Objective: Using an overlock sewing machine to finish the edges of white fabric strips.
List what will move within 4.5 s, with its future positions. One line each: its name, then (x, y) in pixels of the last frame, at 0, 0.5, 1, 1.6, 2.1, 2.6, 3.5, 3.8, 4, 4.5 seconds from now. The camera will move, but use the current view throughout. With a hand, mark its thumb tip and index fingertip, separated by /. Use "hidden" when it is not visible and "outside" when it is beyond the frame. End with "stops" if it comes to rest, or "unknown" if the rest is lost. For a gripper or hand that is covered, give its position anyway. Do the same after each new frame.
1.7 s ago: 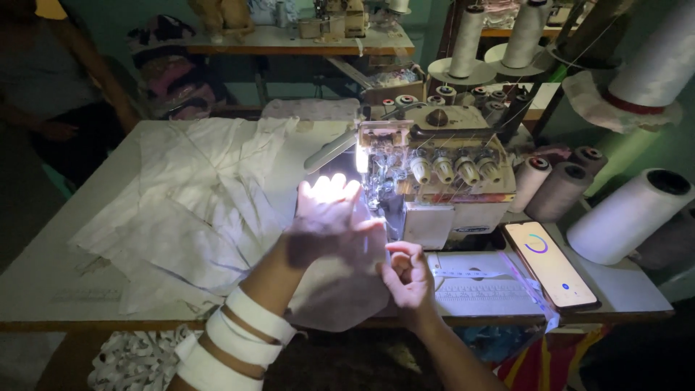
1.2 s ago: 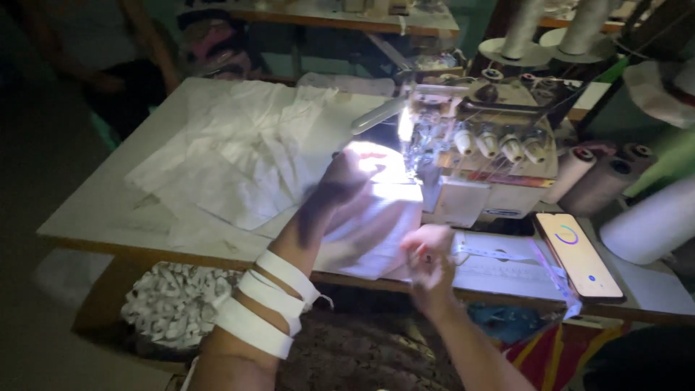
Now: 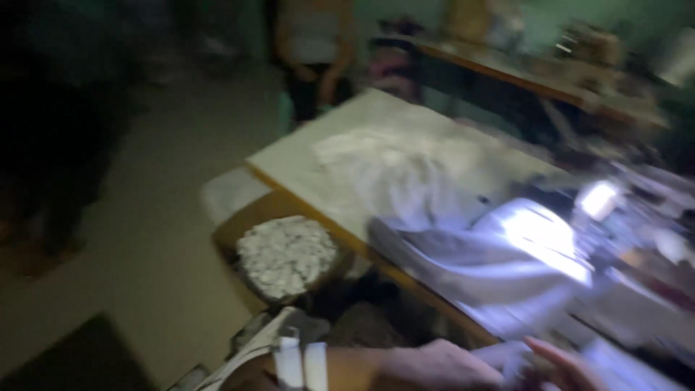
white fabric strip loop: (505, 358) (520, 363) (539, 368) (550, 357) (554, 356) (571, 374) (555, 336) (559, 324) (547, 285) (576, 250)
right hand: (560, 376)/(547, 343) (576, 291)/(559, 280) (597, 381)/outside (585, 359)/(572, 348) (589, 350)/(577, 345) (598, 365)/(598, 371) (573, 322)/(571, 324) (579, 316)/(577, 309) (582, 290)/(585, 278) (579, 269)/(583, 250)

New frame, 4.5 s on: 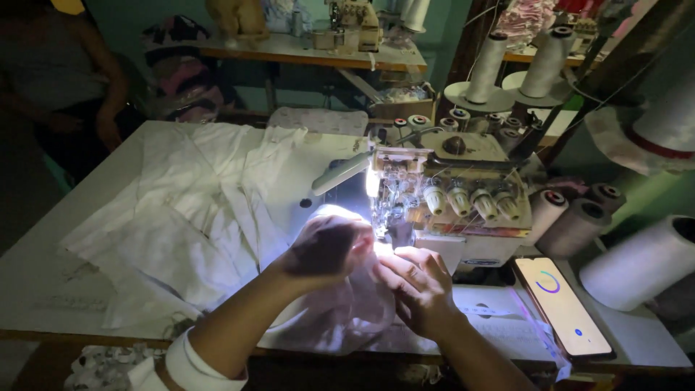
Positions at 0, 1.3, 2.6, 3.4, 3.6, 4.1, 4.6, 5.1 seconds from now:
white fabric garment: (337, 304) (324, 295) (303, 272) (296, 236) (290, 236) (307, 230) (293, 265) (309, 262)
white fabric strip loop: (375, 261) (361, 272) (358, 275) (377, 210) (381, 211) (397, 222) (370, 243) (345, 263)
left hand: (365, 243)/(366, 251) (359, 217)/(359, 221) (248, 323)/(252, 292) (253, 243)/(246, 210) (341, 317)/(334, 303) (328, 242)/(324, 232) (329, 326)/(322, 325) (325, 295)/(322, 292)
right hand: (383, 279)/(376, 263) (396, 276)/(376, 251) (352, 310)/(354, 316) (362, 211)/(369, 215) (367, 207)/(373, 207) (380, 212)/(391, 207) (342, 262)/(331, 267) (340, 310)/(335, 306)

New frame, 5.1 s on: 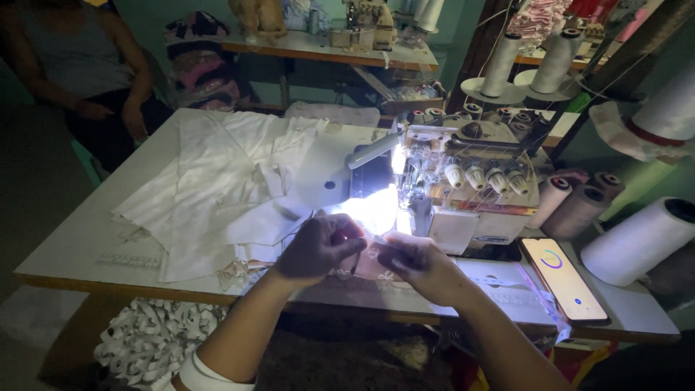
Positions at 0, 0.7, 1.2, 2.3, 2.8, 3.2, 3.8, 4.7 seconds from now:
white fabric garment: (342, 230) (331, 228) (317, 229) (323, 244) (346, 242) (375, 240) (372, 233) (353, 247)
white fabric strip loop: (382, 223) (398, 225) (392, 231) (317, 259) (399, 243) (411, 247) (405, 222) (400, 255)
left hand: (364, 250)/(361, 248) (373, 246)/(365, 244) (379, 259)/(388, 260) (251, 333)/(242, 337) (291, 253)/(300, 250) (379, 239)/(386, 225) (373, 218)/(379, 200) unknown
right hand: (378, 261)/(373, 258) (384, 263)/(383, 262) (382, 265)/(383, 275) (364, 244)/(363, 237) (400, 277)/(397, 281) (434, 294)/(419, 287) (423, 255)/(411, 255) (409, 306)/(406, 311)

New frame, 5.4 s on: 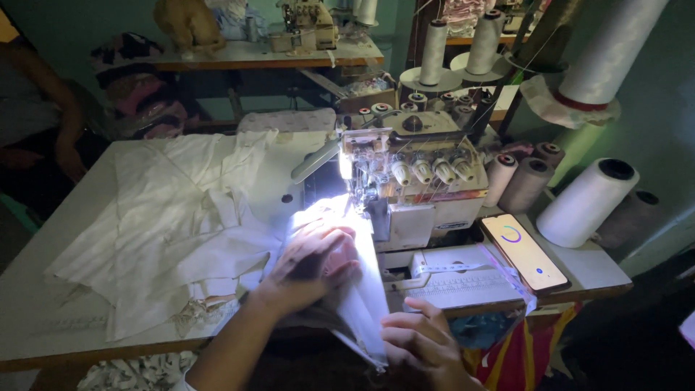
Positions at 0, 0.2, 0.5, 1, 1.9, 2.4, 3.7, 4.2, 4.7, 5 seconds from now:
white fabric garment: (320, 266) (318, 257) (315, 235) (323, 218) (307, 256) (305, 248) (309, 249) (294, 251) stops
white fabric strip loop: (369, 288) (366, 279) (357, 246) (358, 225) hidden hidden hidden hidden hidden hidden
left hand: (361, 263)/(352, 248) (354, 256)/(354, 235) (348, 226)/(355, 221) (348, 216)/(345, 207) (284, 273)/(294, 254) (300, 209)/(309, 230) (331, 204)/(329, 195) (364, 243)/(359, 233) (363, 223)/(360, 205) (363, 256)/(367, 247)
right hand: (390, 358)/(378, 347) (369, 347)/(369, 335) (365, 288)/(364, 277) (376, 238)/(375, 241) (356, 253)/(349, 244) (359, 270)/(363, 280) (382, 214)/(379, 212) (359, 259)/(366, 264) (348, 281)/(349, 282) (354, 277)/(358, 287)

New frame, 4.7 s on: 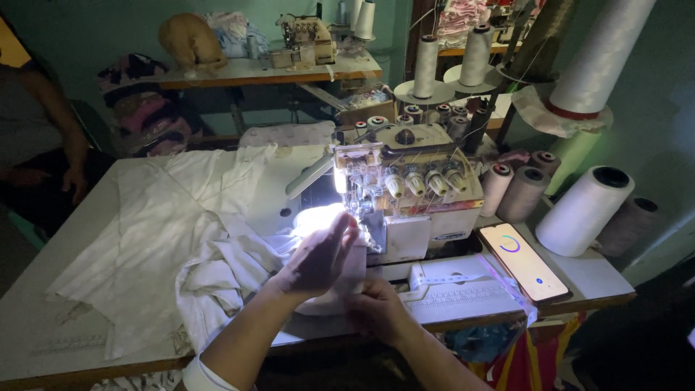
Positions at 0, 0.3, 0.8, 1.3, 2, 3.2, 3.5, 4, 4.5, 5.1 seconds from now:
white fabric garment: (288, 266) (287, 266) (285, 264) (281, 261) (289, 301) (307, 269) (290, 265) (264, 254) (284, 262) (241, 296)
white fabric strip loop: hidden hidden hidden hidden (361, 264) hidden hidden (344, 257) (353, 251) (267, 331)
left hand: (355, 239)/(352, 221) (357, 273)/(360, 264) (351, 270)/(359, 254) (351, 264)/(356, 240) (220, 381)/(216, 312) (290, 274)/(300, 275) (302, 290)/(322, 280) (177, 243)/(155, 237) (308, 293)/(309, 289) outside
right hand: (343, 297)/(344, 298) (349, 294)/(353, 303) (345, 286)/(349, 296) (358, 284)/(356, 284) (374, 306)/(363, 295) (331, 334)/(321, 310) (322, 315)/(307, 311) (355, 294)/(347, 297) (356, 289)/(352, 293) (304, 262)/(299, 265)

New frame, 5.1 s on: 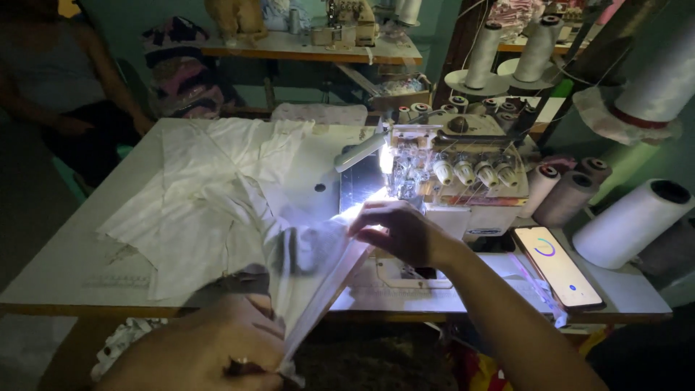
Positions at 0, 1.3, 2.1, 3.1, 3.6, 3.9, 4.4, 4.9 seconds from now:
white fabric garment: (304, 255) (346, 239) (357, 234) (351, 243) (365, 248) (364, 237) (355, 208) (358, 205)
white fabric strip loop: (326, 291) (400, 257) (395, 238) (402, 242) (409, 273) (402, 252) (390, 218) hidden
left hand: (294, 388)/(245, 389) (381, 247)/(377, 250) (371, 222)/(358, 240) (400, 289)/(410, 280) (378, 256)/(392, 238) (380, 235)/(390, 226) (370, 207)/(374, 197) (393, 243)/(395, 238)
right hand: (357, 234)/(351, 236) (417, 309)/(403, 304) (407, 271)/(400, 269) (392, 342)/(399, 336) (419, 338)/(413, 331) (412, 310)/(404, 301) (403, 243)/(402, 245) (407, 248)/(401, 242)

